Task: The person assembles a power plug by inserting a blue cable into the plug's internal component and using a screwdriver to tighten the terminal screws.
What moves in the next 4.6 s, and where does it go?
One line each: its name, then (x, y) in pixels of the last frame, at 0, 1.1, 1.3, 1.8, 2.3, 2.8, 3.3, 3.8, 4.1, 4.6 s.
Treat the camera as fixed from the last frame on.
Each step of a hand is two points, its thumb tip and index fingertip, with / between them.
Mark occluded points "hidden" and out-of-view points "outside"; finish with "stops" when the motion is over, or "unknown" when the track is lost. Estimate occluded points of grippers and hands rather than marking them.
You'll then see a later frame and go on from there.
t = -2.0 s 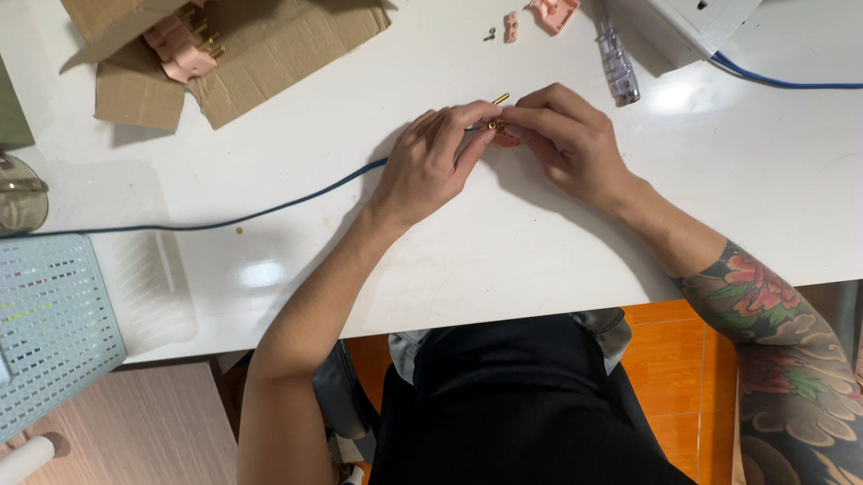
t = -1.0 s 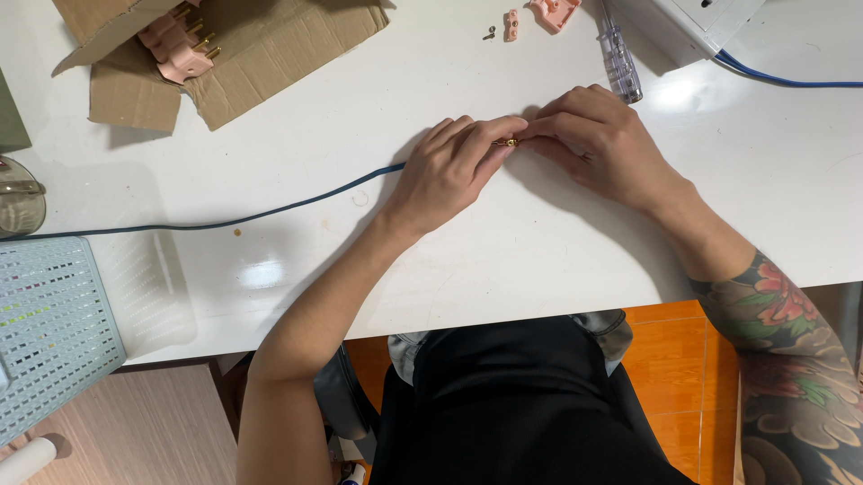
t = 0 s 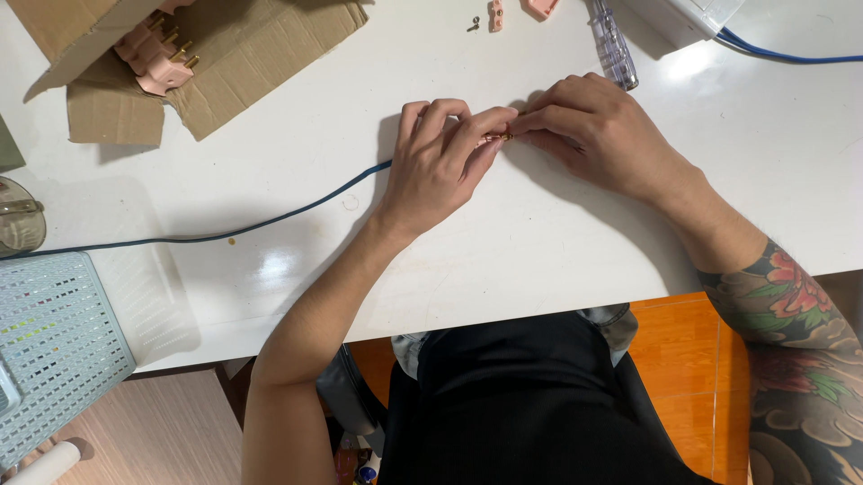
brass plug pin: (504, 136) (512, 137) (510, 136) (510, 137) (511, 138) (515, 138) (517, 134) (516, 121) (517, 127) (518, 136)
left hand: (499, 131)/(509, 113) (499, 133)/(500, 138) (496, 137)/(484, 136) (494, 136)/(492, 134) (498, 141)/(488, 123) (491, 141)/(483, 118) (487, 140)/(480, 126) (485, 139)/(488, 133) (490, 137)/(494, 134) (496, 141)/(492, 128)
right hand: (523, 132)/(514, 124) (524, 135)/(514, 125) (524, 135)/(513, 124) (522, 134)/(510, 125) (521, 143)/(507, 124) (509, 144)/(504, 108) (504, 142)/(495, 117) (513, 146)/(497, 119) (517, 130)/(500, 126) (515, 144)/(502, 122)

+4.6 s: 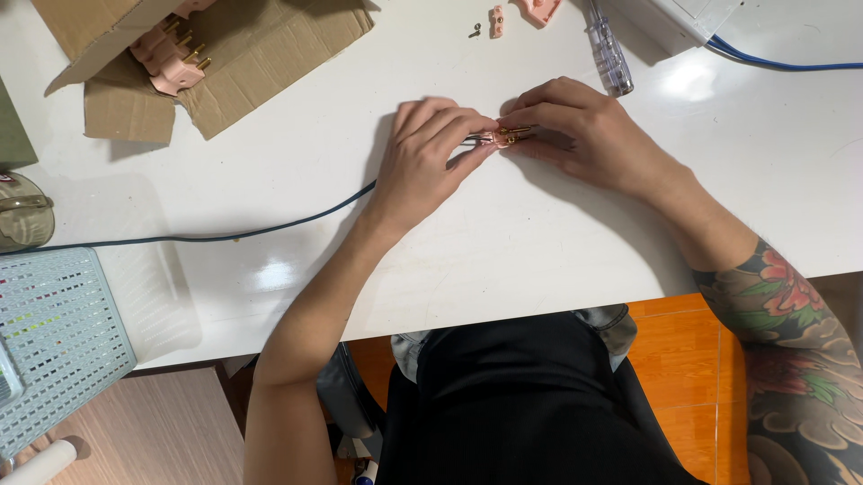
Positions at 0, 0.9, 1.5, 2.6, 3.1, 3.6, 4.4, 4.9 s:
blue cable: (252, 232) (255, 231) (245, 239) (251, 235) (261, 234) (261, 234) (283, 220) (283, 221)
brass plug pin: (518, 137) (519, 142) (518, 149) (522, 158) (524, 158) (524, 158) (512, 159) hidden
left hand: (496, 142)/(492, 129) (490, 151)/(494, 120) (490, 154)/(491, 139) (464, 136)/(458, 140) (497, 103)/(497, 103) (504, 133)/(505, 130) (506, 161)/(490, 148) (501, 156)/(484, 148)
right hand: (515, 145)/(502, 124) (518, 131)/(514, 118) (525, 136)/(512, 127) (529, 141)/(527, 130) (518, 112)/(524, 103) (537, 108)/(530, 103) (526, 150)/(514, 144) (523, 147)/(507, 143)

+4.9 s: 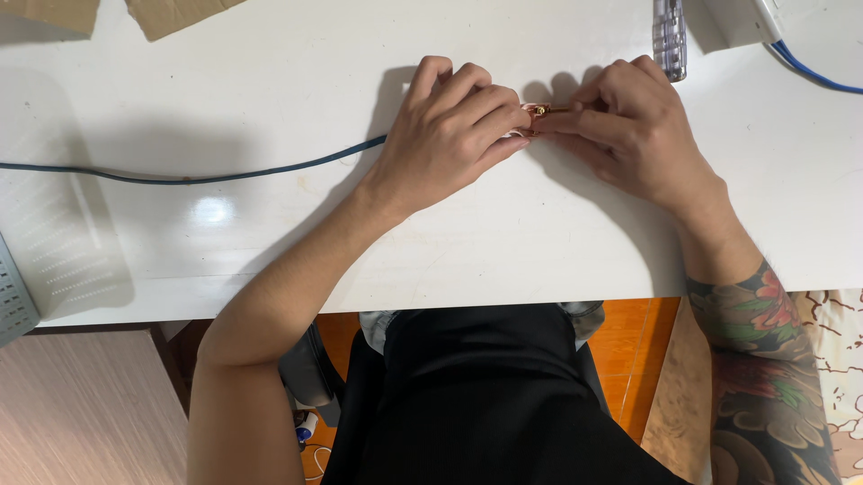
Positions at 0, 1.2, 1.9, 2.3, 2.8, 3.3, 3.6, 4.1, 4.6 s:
left hand: (530, 129)/(517, 117) (527, 116)/(514, 112) (532, 120)/(513, 112) (514, 103)/(504, 108) (519, 119)/(512, 116) (504, 107)/(535, 73) (507, 110)/(534, 78) (498, 110)/(532, 95) (517, 128)/(523, 103)
right hand: (551, 123)/(537, 115) (564, 138)/(556, 124) (570, 130)/(564, 124) (565, 131)/(558, 123) (559, 131)/(551, 118) (560, 125)/(551, 116) (561, 121)/(556, 116) (559, 124)/(553, 112) (558, 121)/(551, 109)

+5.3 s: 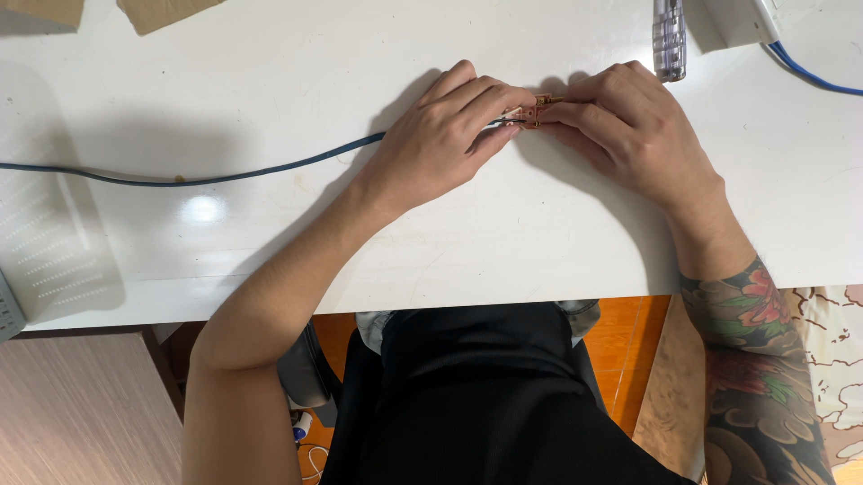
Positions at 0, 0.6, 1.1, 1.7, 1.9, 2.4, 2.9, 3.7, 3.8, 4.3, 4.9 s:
blue cable: (263, 171) (262, 170) (263, 170) (260, 170) (255, 173) (248, 176) (265, 173) (244, 177) (245, 177) (250, 173) (251, 173)
brass plug pin: (535, 125) (535, 124) (534, 122) hidden hidden hidden (594, 135) hidden hidden hidden hidden
left hand: (520, 124)/(530, 103) (517, 124)/(529, 105) (519, 123)/(529, 102) (510, 123)/(531, 95) (512, 123)/(532, 98) (508, 125)/(531, 96) (514, 126)/(525, 120) stops
right hand: (547, 118)/(545, 104) (544, 119)/(548, 103) (540, 118)/(547, 104) (534, 117)/(534, 109) (529, 109)/(534, 104) (548, 116)/(560, 103) (631, 89)/(634, 78) (557, 113)/(552, 104) (558, 107)/(549, 104) (544, 113)/(544, 104) (587, 125)/(592, 103)

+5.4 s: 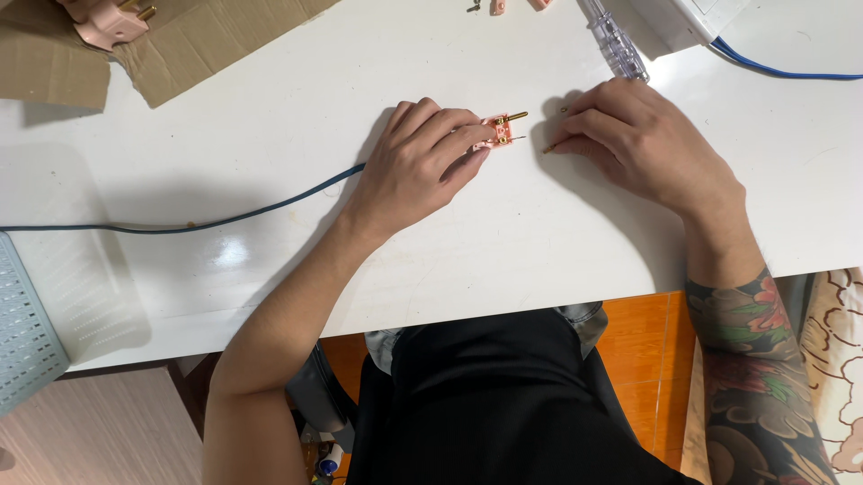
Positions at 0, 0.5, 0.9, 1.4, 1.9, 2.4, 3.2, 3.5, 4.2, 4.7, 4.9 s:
brass plug pin: (549, 150) (531, 133) (527, 137) (522, 137) (521, 136) (520, 137) (517, 138) stops
left hand: (483, 141)/(487, 138) (483, 140)/(485, 138) (485, 139)/(485, 138) (486, 139)/(484, 138) (486, 139)/(483, 136) (487, 139)/(485, 131) (496, 141)/(487, 127) (501, 143)/(490, 132) (498, 140)/(494, 135) stops
right hand: (559, 141)/(557, 128) (554, 129)/(543, 122) (546, 135)/(537, 123) (542, 134)/(533, 124) (544, 132)/(535, 122) (541, 133)/(528, 124) (537, 134)/(531, 123) (530, 135)/(518, 129) (529, 133)/(518, 127) (526, 136)/(522, 132) (526, 132)/(517, 126)

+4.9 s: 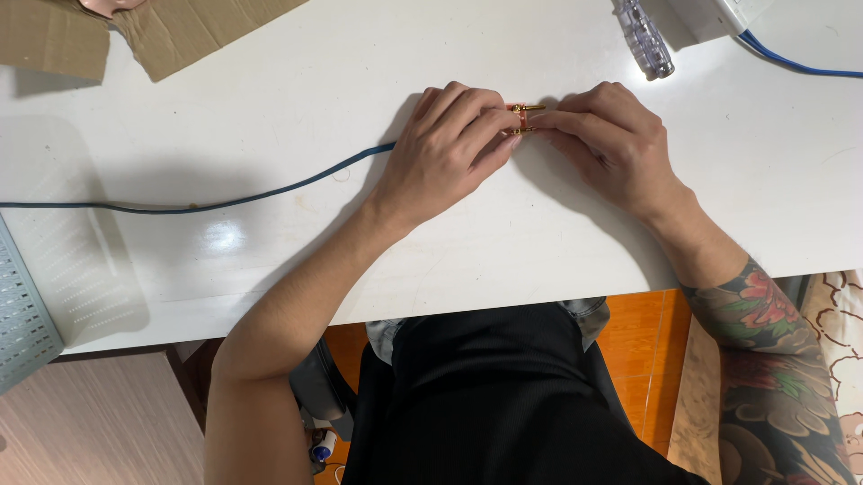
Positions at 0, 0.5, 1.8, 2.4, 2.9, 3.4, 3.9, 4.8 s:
left hand: (514, 126)/(509, 126) (514, 130)/(510, 124) (512, 124)/(507, 120) (514, 126)/(507, 121) (514, 127)/(511, 121) (511, 127)/(506, 120) (503, 133)/(512, 114) (496, 124)/(505, 115)

